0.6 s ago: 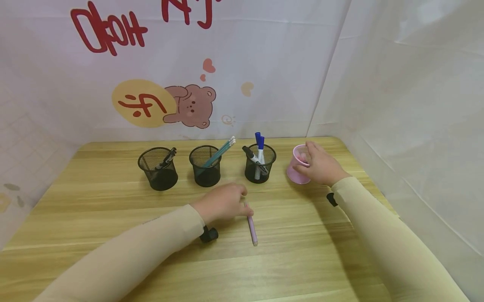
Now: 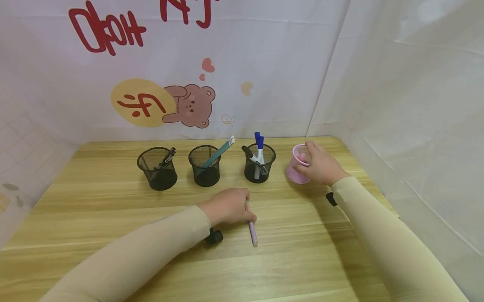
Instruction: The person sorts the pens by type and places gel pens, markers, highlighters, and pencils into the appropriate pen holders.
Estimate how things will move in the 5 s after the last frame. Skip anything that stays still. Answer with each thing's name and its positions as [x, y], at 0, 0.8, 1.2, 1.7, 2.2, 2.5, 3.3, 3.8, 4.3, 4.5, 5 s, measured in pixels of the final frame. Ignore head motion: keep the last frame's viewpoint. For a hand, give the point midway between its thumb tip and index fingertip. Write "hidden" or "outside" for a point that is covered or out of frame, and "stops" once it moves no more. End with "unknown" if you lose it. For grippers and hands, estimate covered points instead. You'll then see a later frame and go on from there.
pink-purple highlighter pen: [251, 224] [241, 223] [243, 217] [246, 211] [248, 206] [251, 202] [256, 190] [259, 184] [263, 180] [266, 178] [275, 172]
left hand: [252, 212] [250, 212] [253, 202] [255, 194] [258, 189] [260, 186] [263, 176] [265, 170] [268, 168] [270, 167] [275, 161]

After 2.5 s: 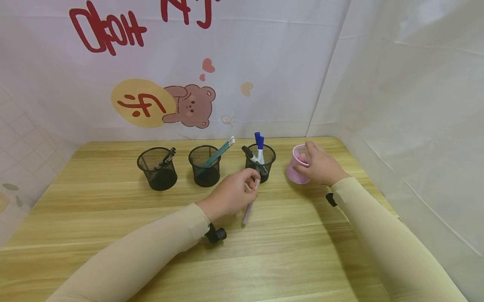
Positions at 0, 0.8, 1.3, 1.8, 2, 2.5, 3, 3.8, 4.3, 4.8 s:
pink-purple highlighter pen: [251, 202] [256, 190] [259, 184] [263, 180] [266, 178] [275, 172] [283, 165] [290, 154] [296, 155] hidden
left hand: [260, 186] [263, 176] [265, 170] [268, 168] [270, 167] [275, 161] [281, 155] [286, 144] [290, 145] [293, 149]

